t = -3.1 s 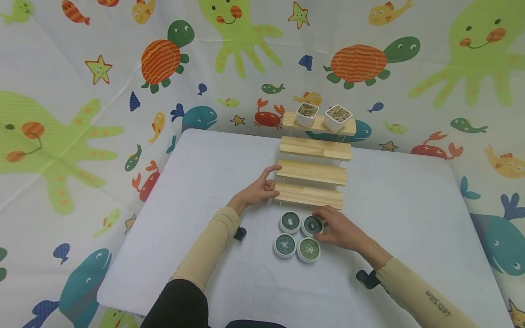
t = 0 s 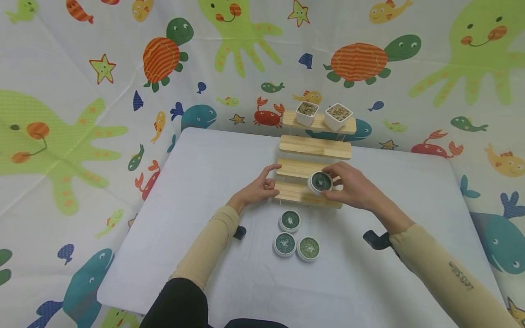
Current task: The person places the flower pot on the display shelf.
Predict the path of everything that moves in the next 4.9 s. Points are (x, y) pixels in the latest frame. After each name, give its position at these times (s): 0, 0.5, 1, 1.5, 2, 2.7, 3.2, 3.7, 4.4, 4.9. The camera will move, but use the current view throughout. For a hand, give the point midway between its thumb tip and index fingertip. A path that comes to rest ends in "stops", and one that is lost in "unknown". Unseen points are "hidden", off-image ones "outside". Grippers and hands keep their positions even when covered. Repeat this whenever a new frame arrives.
round white pot with dark green top: (321, 182) (322, 175) (323, 167) (322, 160) (320, 154) (316, 148) (312, 143) (307, 142) stops
right hand: (319, 184) (321, 176) (322, 168) (320, 160) (318, 154) (313, 149) (308, 144) (303, 142) stops

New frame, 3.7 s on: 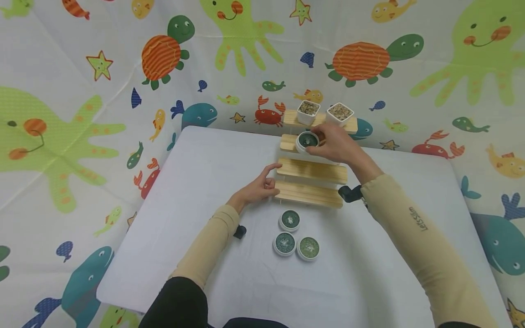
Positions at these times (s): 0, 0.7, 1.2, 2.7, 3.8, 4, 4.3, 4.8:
right hand: (304, 141) (301, 141) (300, 140) (315, 162) (314, 196) (315, 202) (315, 212) (312, 226)

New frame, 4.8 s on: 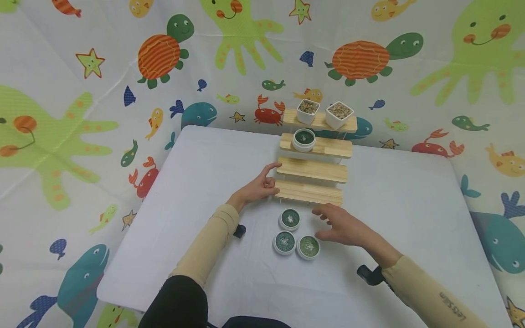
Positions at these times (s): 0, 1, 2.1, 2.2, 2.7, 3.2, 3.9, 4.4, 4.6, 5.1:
round white pot with light green top: (308, 247) (308, 247) (308, 247) (308, 246) (310, 242) (312, 234) (318, 217) (321, 206) (324, 200) (330, 184)
right hand: (311, 226) (306, 243) (304, 249) (303, 249) (305, 244) (307, 236) (313, 220) (317, 208) (320, 201) (325, 185)

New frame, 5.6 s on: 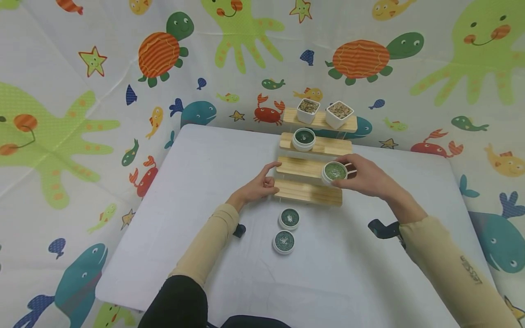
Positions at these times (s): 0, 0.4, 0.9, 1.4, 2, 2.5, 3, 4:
round white pot with light green top: (334, 172) (336, 162) (337, 149) (336, 143) stops
right hand: (330, 173) (332, 161) (332, 149) (330, 142) (331, 139) (331, 139) (333, 140) (341, 164)

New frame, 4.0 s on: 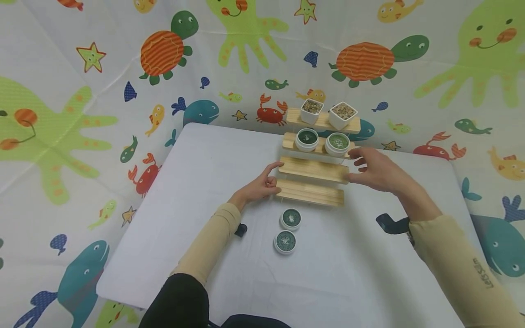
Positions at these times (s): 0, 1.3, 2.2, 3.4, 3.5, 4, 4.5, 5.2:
round white pot with dark green top: (290, 219) (290, 219) (290, 219) (291, 219) (291, 219) (293, 214) (296, 207) (301, 190)
right hand: (342, 166) (297, 206) (287, 217) (285, 221) (286, 220) (287, 215) (291, 207) (296, 189)

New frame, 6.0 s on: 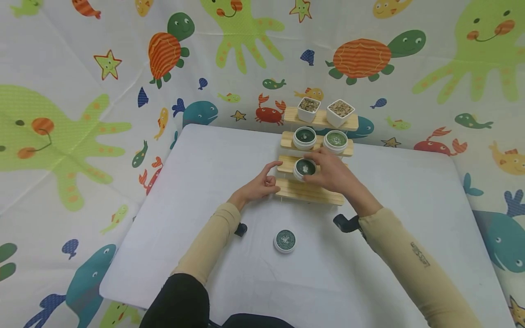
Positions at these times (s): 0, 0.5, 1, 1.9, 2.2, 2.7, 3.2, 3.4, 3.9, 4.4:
right hand: (299, 169) (297, 167) (297, 165) (297, 167) (297, 167) (301, 168) (305, 170) (306, 172) (311, 181) (310, 199)

